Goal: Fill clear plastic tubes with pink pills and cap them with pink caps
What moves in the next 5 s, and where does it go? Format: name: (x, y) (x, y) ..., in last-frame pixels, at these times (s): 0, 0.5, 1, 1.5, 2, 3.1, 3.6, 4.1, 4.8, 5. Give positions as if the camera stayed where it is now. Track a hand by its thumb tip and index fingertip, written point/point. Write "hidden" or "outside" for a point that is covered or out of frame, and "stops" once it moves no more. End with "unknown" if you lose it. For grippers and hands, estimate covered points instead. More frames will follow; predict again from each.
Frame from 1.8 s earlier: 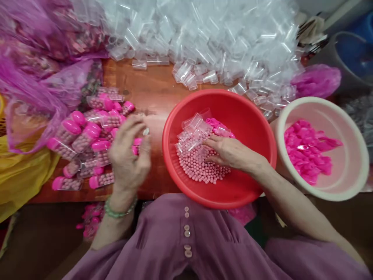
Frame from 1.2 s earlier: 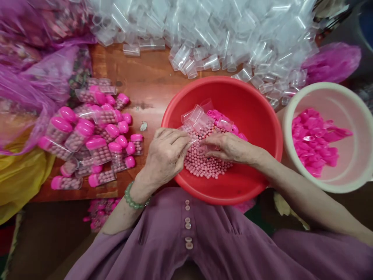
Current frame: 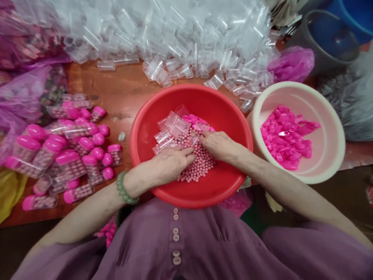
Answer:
clear plastic tube: hidden hidden hidden (179, 154) (176, 144) (162, 151) (168, 146) (166, 146) (166, 153) (172, 153)
pink cap: hidden hidden hidden hidden hidden hidden (181, 149) (180, 149) (194, 131) (187, 133)
left hand: (182, 160)/(191, 160) (171, 148)/(171, 151) (170, 141)/(178, 142) (180, 160)/(191, 133) (180, 150)/(184, 132) (174, 154)/(172, 148) (181, 149)/(182, 136) (181, 152)/(181, 136) (171, 152)/(183, 142) (179, 157)/(188, 154)
right hand: (205, 140)/(200, 142) (190, 150)/(188, 152) (183, 174)/(172, 174) (181, 169)/(170, 155) (181, 155)/(171, 138) (212, 132)/(210, 133) (188, 163)/(186, 158) (181, 149)/(181, 140) (191, 135)/(191, 118) (184, 139)/(183, 125)

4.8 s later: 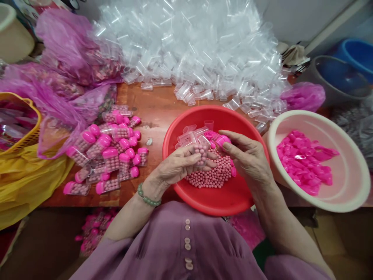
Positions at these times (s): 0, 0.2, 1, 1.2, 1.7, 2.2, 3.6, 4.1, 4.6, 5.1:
pink cap: (223, 142) (218, 143) (216, 144) (210, 151) (213, 151) (214, 153) (203, 137) (197, 139) stops
left hand: (205, 156)/(212, 150) (211, 161)/(215, 160) (208, 156)/(208, 157) (211, 158)/(208, 163) (212, 157)/(208, 161) (210, 157)/(208, 161) (206, 165)/(207, 152) (196, 141)/(202, 154) (195, 139)/(201, 153) (194, 140)/(204, 150)
right hand: (221, 145)/(219, 132) (215, 146)/(214, 136) (216, 148)/(212, 139) (211, 153)/(204, 150) (216, 153)/(214, 157) (214, 155)/(209, 158) (205, 139)/(202, 130) (198, 139)/(198, 134) (185, 163)/(192, 135) (186, 161)/(189, 131)

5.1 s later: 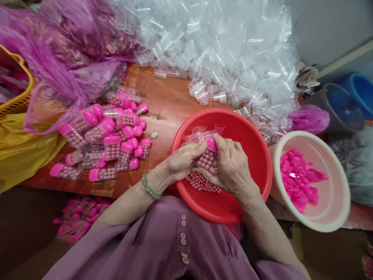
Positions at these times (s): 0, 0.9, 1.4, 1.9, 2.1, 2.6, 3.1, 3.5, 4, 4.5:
clear plastic tube: (206, 159) (206, 159) (219, 149) (210, 162) (211, 166) (174, 160) hidden hidden hidden hidden
pink cap: (212, 145) (212, 145) (226, 138) (214, 148) (215, 152) (179, 146) (131, 120) (98, 104) stops
left hand: (211, 144)/(219, 156) (212, 141)/(221, 153) (197, 123)/(216, 138) (211, 131)/(230, 149) (213, 139)/(228, 151) (170, 139)/(189, 139) (144, 128)/(139, 109) (188, 151)/(193, 144) (188, 151)/(192, 147) (199, 176)/(205, 162)
right hand: (197, 163)/(210, 134) (195, 163)/(208, 136) (203, 154)/(224, 128) (202, 165)/(211, 141) (202, 168)/(209, 144) (194, 181)/(198, 149) (211, 162)/(214, 158) (202, 159)/(205, 156) (195, 173)/(201, 174) (193, 174)/(197, 176)

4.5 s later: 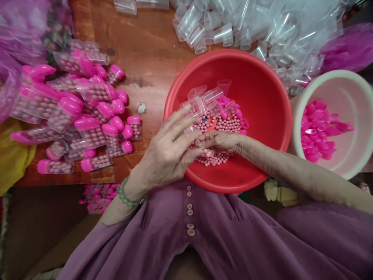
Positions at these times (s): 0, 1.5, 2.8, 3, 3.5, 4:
clear plastic tube: hidden (227, 143) (221, 136) (225, 137) (207, 128) (208, 128)
pink cap: hidden hidden (258, 139) (252, 135) (240, 131) (229, 135)
left hand: (201, 153)/(207, 134) (238, 149)/(236, 139) (237, 144)/(230, 137) (243, 154)/(233, 133) (237, 140)/(222, 128) (241, 137)/(219, 133)
right hand: (195, 150)/(200, 150) (263, 127)/(256, 126) (270, 116)/(262, 110) (278, 108)/(272, 104) (252, 129)/(269, 122) (235, 146)/(232, 134)

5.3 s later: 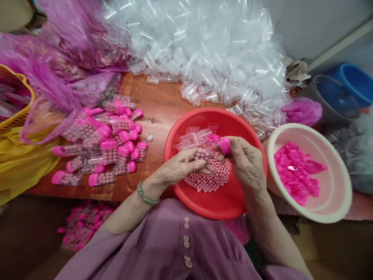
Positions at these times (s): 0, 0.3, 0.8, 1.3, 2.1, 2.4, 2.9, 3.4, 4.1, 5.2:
clear plastic tube: (202, 157) (203, 158) (202, 158) (199, 158) (199, 160) (208, 151) (202, 149) (197, 162) (160, 157) hidden
pink cap: (224, 145) (213, 148) (208, 147) (204, 147) (202, 149) (213, 139) (208, 137) (202, 149) (159, 146) hidden
left hand: (213, 163)/(216, 161) (215, 160)/(215, 158) (211, 159)/(213, 161) (209, 154)/(210, 155) (209, 153)/(206, 161) (199, 141)/(210, 148) (197, 134)/(212, 145) (202, 136)/(209, 153) (168, 147)/(170, 150) (182, 143)/(187, 137)
right hand: (230, 140)/(219, 144) (218, 141)/(210, 144) (209, 148)/(205, 140) (194, 168)/(202, 137) (191, 165)/(200, 140) (198, 155)/(213, 131) (196, 155)/(208, 129) (190, 167)/(198, 141) (195, 177)/(194, 148) (194, 146)/(191, 140)

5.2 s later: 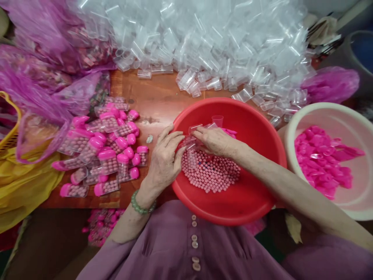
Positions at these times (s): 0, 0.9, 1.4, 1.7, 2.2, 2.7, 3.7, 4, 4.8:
clear plastic tube: (190, 142) (210, 162) (200, 164) (203, 165) (206, 168) (208, 169) (212, 171) (213, 173) (209, 171)
left hand: (182, 146)/(188, 138) (206, 166)/(212, 157) (208, 168)/(209, 162) (209, 169)/(210, 161) (207, 166)/(213, 164) (212, 204)/(224, 179) (217, 178)/(221, 174) (218, 181)/(227, 168) (220, 182)/(228, 169)
right hand: (197, 145)/(193, 137) (214, 172)/(209, 155) (228, 146)/(230, 145) (225, 144)/(225, 144) (211, 179)/(215, 179) unknown

